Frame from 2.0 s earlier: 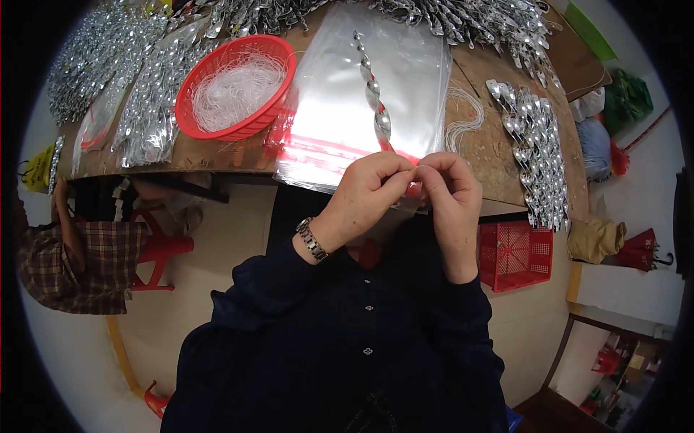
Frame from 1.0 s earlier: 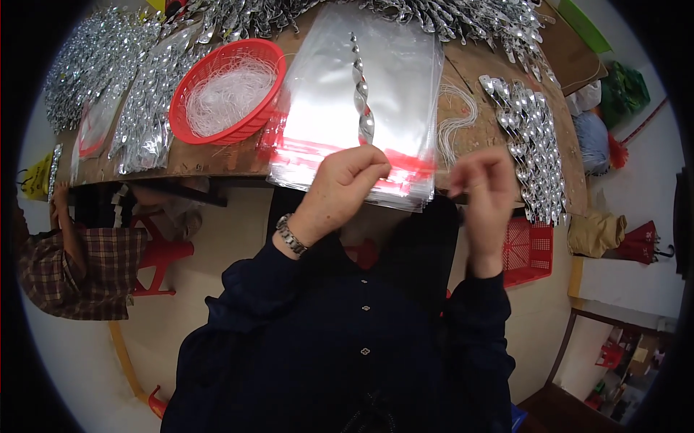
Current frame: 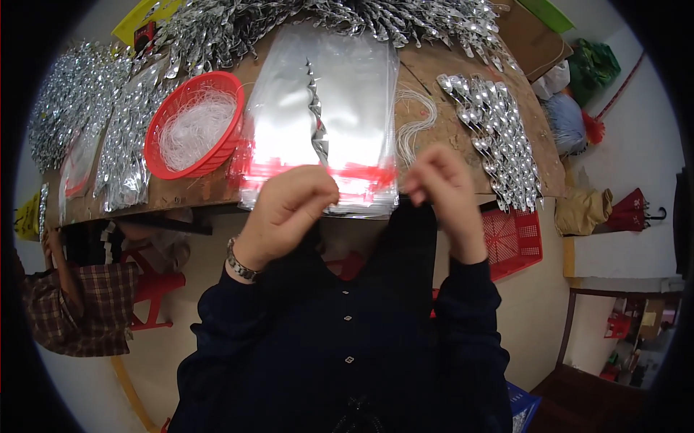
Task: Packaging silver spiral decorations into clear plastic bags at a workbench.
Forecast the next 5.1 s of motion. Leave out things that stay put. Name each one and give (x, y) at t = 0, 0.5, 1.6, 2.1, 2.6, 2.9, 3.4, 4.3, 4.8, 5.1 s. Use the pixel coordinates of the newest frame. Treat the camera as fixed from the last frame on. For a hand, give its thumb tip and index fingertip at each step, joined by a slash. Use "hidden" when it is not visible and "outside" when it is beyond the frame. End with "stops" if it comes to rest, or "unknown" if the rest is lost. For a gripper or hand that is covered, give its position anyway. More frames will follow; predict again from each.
silver spiral decoration: (320, 143) (359, 174) (477, 140) (472, 124) (460, 132) (465, 134) stops
left hand: (326, 201)/(331, 199) (370, 263)/(371, 265) (425, 165)/(433, 156) (455, 185)/(463, 172) (461, 191)/(476, 161) (468, 185)/(478, 158) (470, 184)/(479, 163) (471, 186)/(483, 165) (474, 183)/(487, 162) (473, 183)/(488, 163)
right hand: (418, 164)/(420, 169) (354, 162)/(341, 123) (485, 129)/(489, 133) (474, 130)/(482, 131) (486, 172)/(491, 170) (481, 182)/(486, 177) (494, 187)/(496, 183) (508, 197)/(514, 191) stops

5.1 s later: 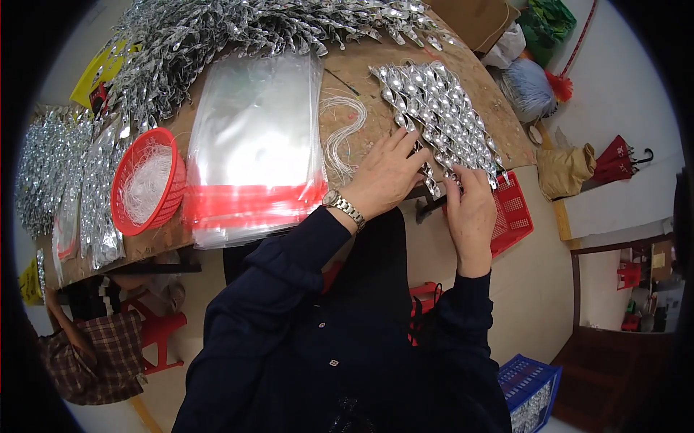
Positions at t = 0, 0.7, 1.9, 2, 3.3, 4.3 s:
left hand: (418, 175)/(429, 150) (419, 176)/(430, 152) (433, 180)/(432, 162) (433, 180)/(431, 162) (439, 182)/(441, 159) (439, 182)/(441, 158)
right hand: (453, 180)/(459, 170) (452, 181)/(458, 173) (469, 192)/(474, 183) (468, 193)/(473, 183) (458, 193)/(463, 185) (473, 186)/(475, 186)

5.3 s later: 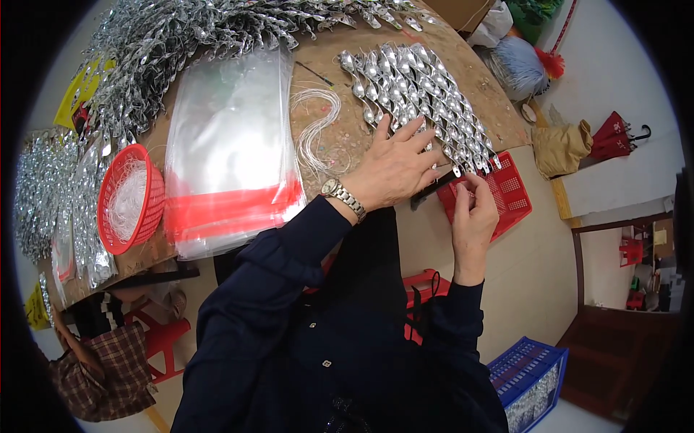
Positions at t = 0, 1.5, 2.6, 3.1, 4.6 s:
left hand: (436, 173)/(437, 158) (440, 176)/(442, 155) (441, 176)/(448, 153) stops
right hand: (463, 186)/(468, 175) (466, 185)/(475, 171) (464, 178)/(473, 165) (471, 182)/(480, 169) (485, 169)/(493, 157)

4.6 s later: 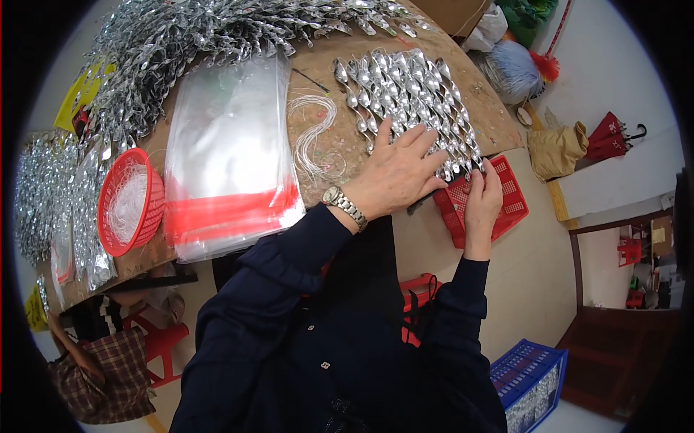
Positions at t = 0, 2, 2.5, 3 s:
row of silver spiral decorations: (415, 106) (399, 104) stops
silver spiral decoration: hidden hidden (186, 7) (184, 21)
left hand: (438, 184)/(444, 155) (144, 22)/(147, 11) (153, 23)/(153, 17) (158, 34)/(159, 28)
right hand: (480, 172)/(487, 161) (324, 210)/(314, 201) (319, 213)/(312, 204) (307, 221)/(296, 213)

